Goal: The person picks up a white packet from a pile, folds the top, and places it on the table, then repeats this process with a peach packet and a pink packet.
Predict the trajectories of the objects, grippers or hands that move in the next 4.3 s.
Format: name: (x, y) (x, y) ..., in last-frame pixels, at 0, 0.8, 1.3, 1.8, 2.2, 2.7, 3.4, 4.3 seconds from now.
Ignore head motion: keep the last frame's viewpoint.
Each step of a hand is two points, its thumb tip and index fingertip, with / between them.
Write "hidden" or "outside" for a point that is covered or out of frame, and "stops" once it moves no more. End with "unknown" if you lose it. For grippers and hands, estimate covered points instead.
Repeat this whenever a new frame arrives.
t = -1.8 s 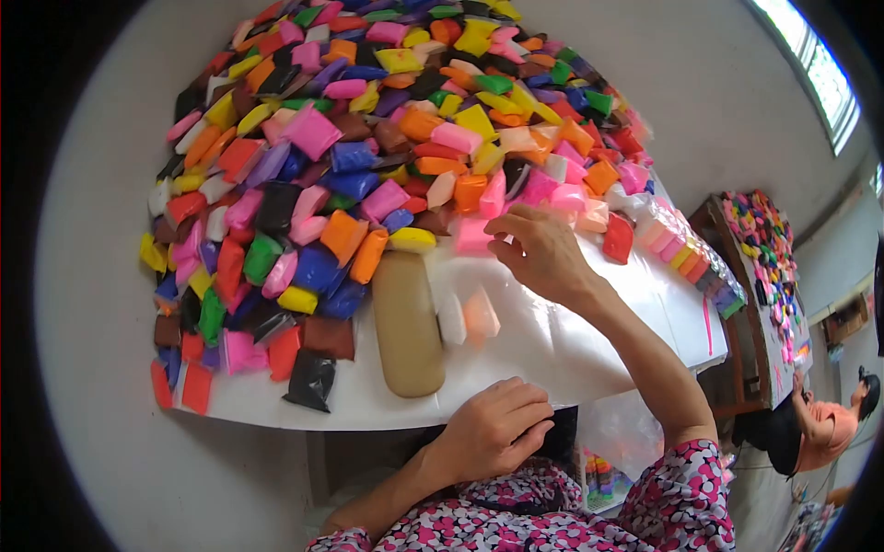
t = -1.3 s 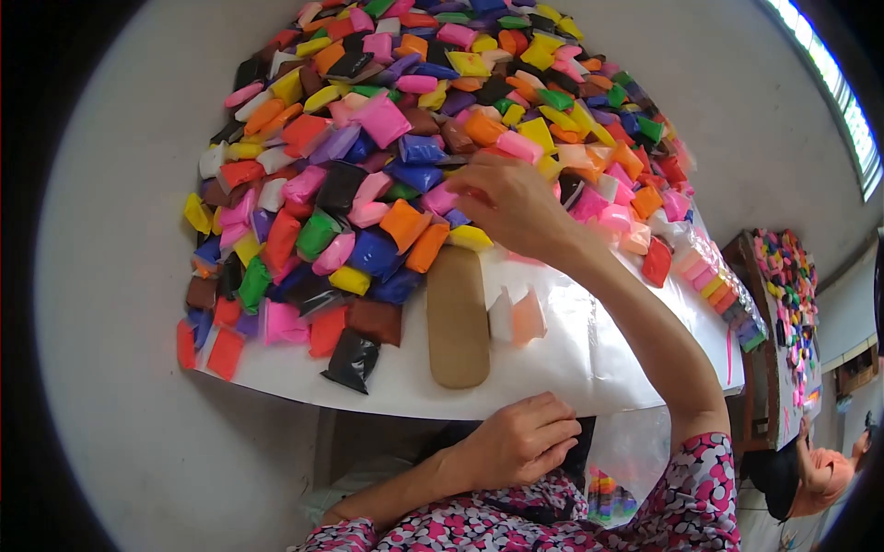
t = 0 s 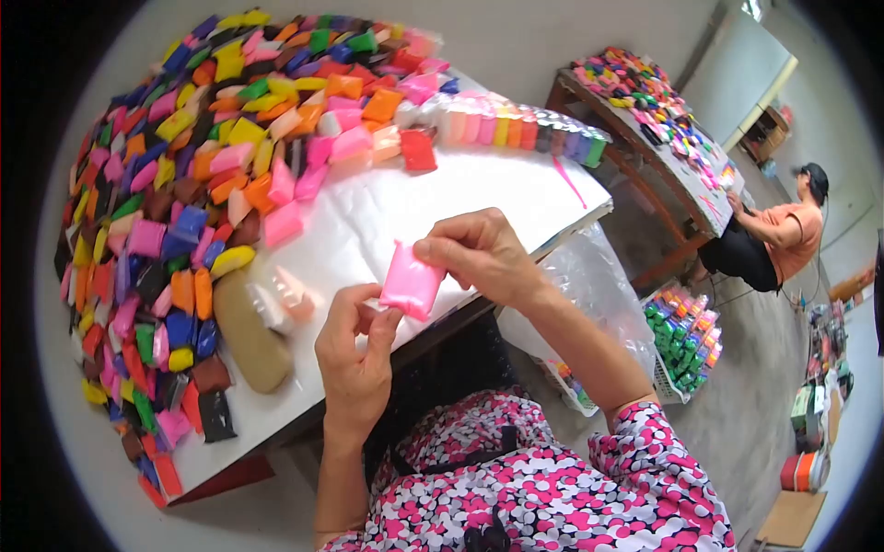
left hand: (390, 307)/(383, 296) (397, 298)/(399, 305) (409, 303)/(404, 304) (405, 306)/(400, 308) (406, 308)/(400, 314) (411, 305)/(406, 302) (404, 306)/(397, 308) (410, 300)/(401, 311)
right hand: (420, 245)/(426, 268) (429, 231)/(442, 242) (433, 299)/(448, 296) (439, 297)/(455, 301) (442, 300)/(460, 300) (444, 299)/(456, 291) (438, 302)/(448, 296) (439, 299)/(455, 296)

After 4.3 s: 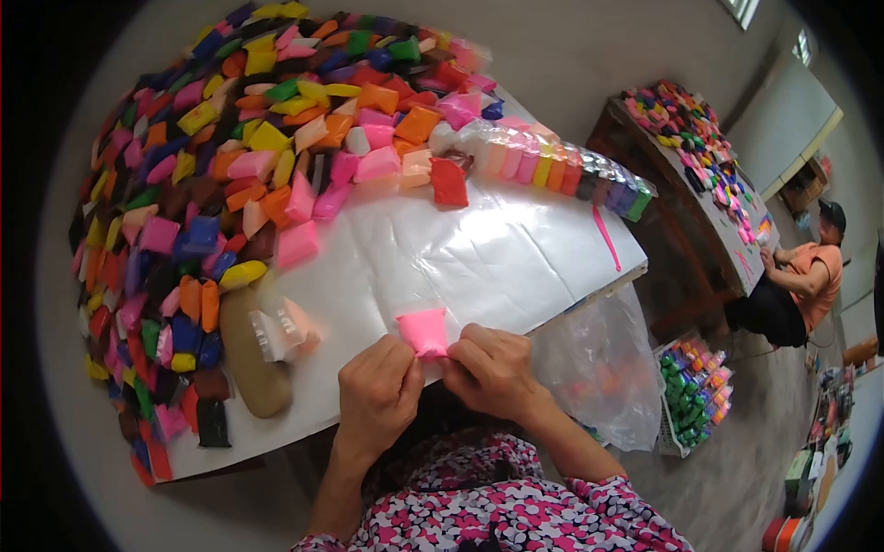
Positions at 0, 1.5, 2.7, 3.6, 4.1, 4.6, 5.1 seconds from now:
pink clay packet: (424, 333) (380, 310) stops
left hand: (415, 357)/(404, 368) (246, 430)/(236, 430) (102, 301)/(103, 293) (160, 293)/(163, 279) (188, 307)/(190, 298) (187, 328)/(189, 322) (116, 310)/(119, 302)
right hand: (446, 358)/(464, 360) (408, 327)/(420, 332) stops

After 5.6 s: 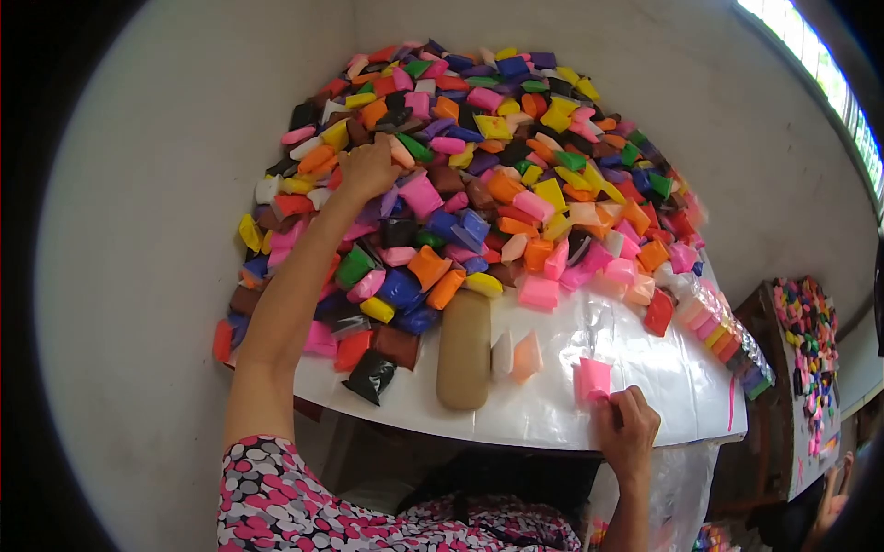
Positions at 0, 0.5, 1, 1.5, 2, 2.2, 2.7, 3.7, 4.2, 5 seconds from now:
pink clay packet: (594, 378) (606, 369) (612, 364) (638, 396) (648, 406) (647, 413) (654, 415) (627, 466) (668, 435) (645, 414)
light pink clay packet: (382, 161) (378, 153) (484, 314) (604, 405) (615, 404) (618, 404) (624, 407) (595, 458) (640, 426) (617, 402)
left hand: (397, 167)/(384, 154) (382, 152)/(371, 140) (482, 316)/(480, 276) (607, 392)/(605, 383) (621, 393)/(625, 362) (626, 400)/(625, 360) (634, 417)/(617, 396) (600, 462)/(607, 431) (647, 433)/(650, 399) (624, 420)/(626, 371)
right hand: (605, 403)/(613, 408) (611, 392)/(620, 397) (616, 387)/(622, 388) (652, 421)/(654, 419) (659, 432)/(663, 426) (663, 435)/(673, 430) (649, 424)/(662, 426) (632, 475)/(628, 470) (673, 447)/(667, 441) (644, 426)/(647, 422)

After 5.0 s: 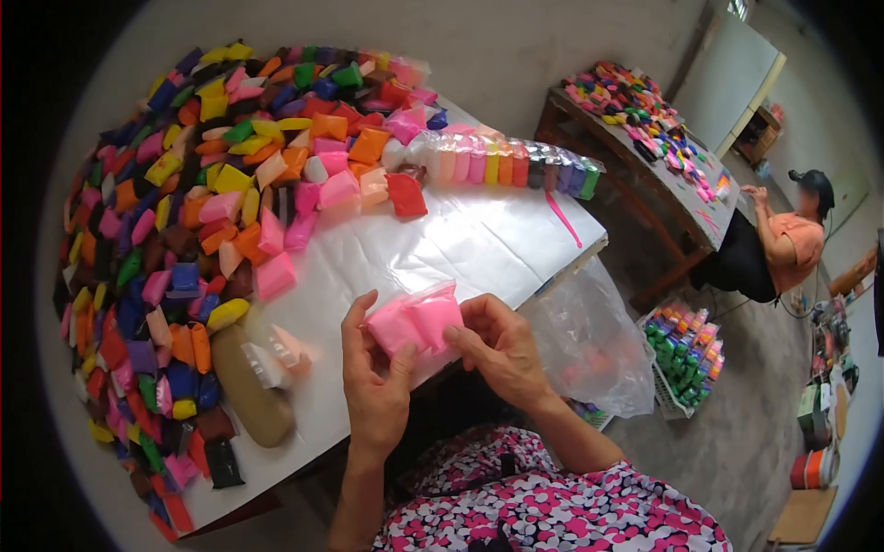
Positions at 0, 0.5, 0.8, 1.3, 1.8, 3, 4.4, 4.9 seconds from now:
pink clay packet: (438, 316) (437, 316) (435, 314) (436, 315) (433, 315) (363, 238) (348, 229) (348, 229)
light pink clay packet: (395, 328) (395, 328) (393, 323) (396, 323) (399, 325) (334, 260) (322, 263) (322, 263)
left hand: (412, 343)/(375, 295) (407, 344)/(373, 297) (403, 344)/(362, 296) (402, 344)/(359, 295) (402, 346)/(361, 302) (383, 319)/(350, 283) (141, 536)/(116, 496) (144, 460)/(137, 428)
right hand: (445, 330)/(451, 319) (443, 329)/(450, 320) (443, 324)/(452, 318) (443, 323)/(452, 317) (442, 324)/(452, 319) (374, 245)/(384, 222) unknown

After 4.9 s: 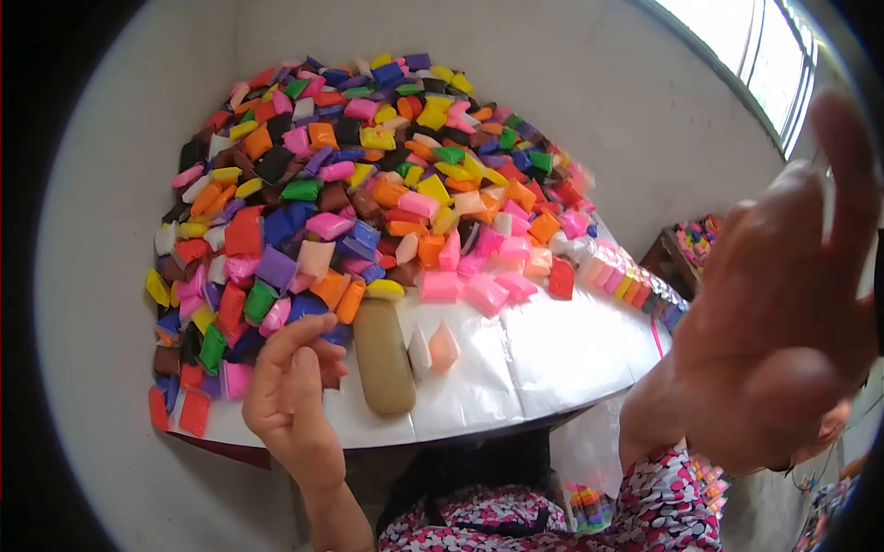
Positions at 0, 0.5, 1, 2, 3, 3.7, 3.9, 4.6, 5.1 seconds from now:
light pink clay packet: (485, 294) (485, 294) (485, 294) (485, 294) (486, 287) (536, 368) (535, 367) (530, 371) (534, 380)
magenta clay packet: (329, 225) (329, 225) (328, 201) (548, 313) (543, 303) stops
left hand: (302, 350)/(316, 320) (348, 344)/(361, 332) (362, 355)/(373, 343) (345, 363)/(362, 343) (346, 364)/(357, 345) (533, 394)/(522, 378) (524, 387)/(521, 377) (518, 389)/(518, 385) (516, 394)/(514, 393)

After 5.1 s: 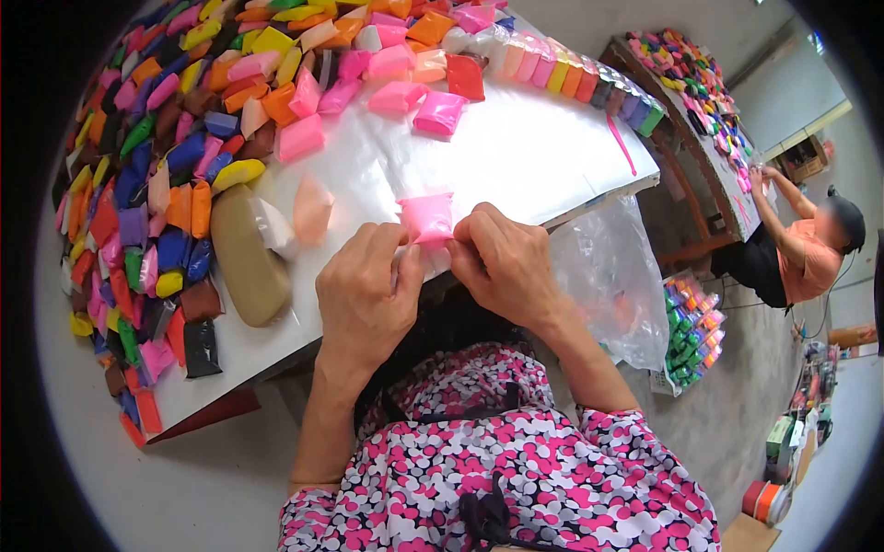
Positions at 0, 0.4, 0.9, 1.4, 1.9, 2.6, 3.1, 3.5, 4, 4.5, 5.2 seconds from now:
light pink clay packet: (427, 218) (422, 220) (426, 224) (428, 235) (433, 219) (433, 188) (428, 183) (392, 175) (321, 191) (324, 186) (320, 199)
peach clay packet: (312, 211) (312, 211) (312, 211) (312, 211) (312, 211) (312, 211) (346, 197) (315, 222) (292, 200) (294, 208) (291, 216)
white clay packet: (274, 226) (274, 226) (274, 226) (274, 226) (274, 226) hidden hidden hidden (275, 205) (276, 213) (272, 227)
left hand: (406, 247)/(403, 244) (401, 250)/(398, 251) (409, 258)/(403, 258) (408, 261)/(399, 268) (404, 247)/(408, 257) (281, 210)/(279, 200) (343, 213)/(356, 158) (325, 199)/(320, 172) (294, 219)/(287, 174) (301, 256)/(301, 143) (304, 240)/(291, 162)
right hand: (452, 243)/(469, 240) (449, 246)/(464, 244) (460, 258)/(470, 256) (465, 265)/(474, 257) (482, 198)/(457, 216) (439, 221)/(426, 146) (432, 214)/(419, 138) (393, 207)/(388, 141) (328, 219)/(324, 183) (337, 216)/(330, 179) (327, 228)/(330, 198)

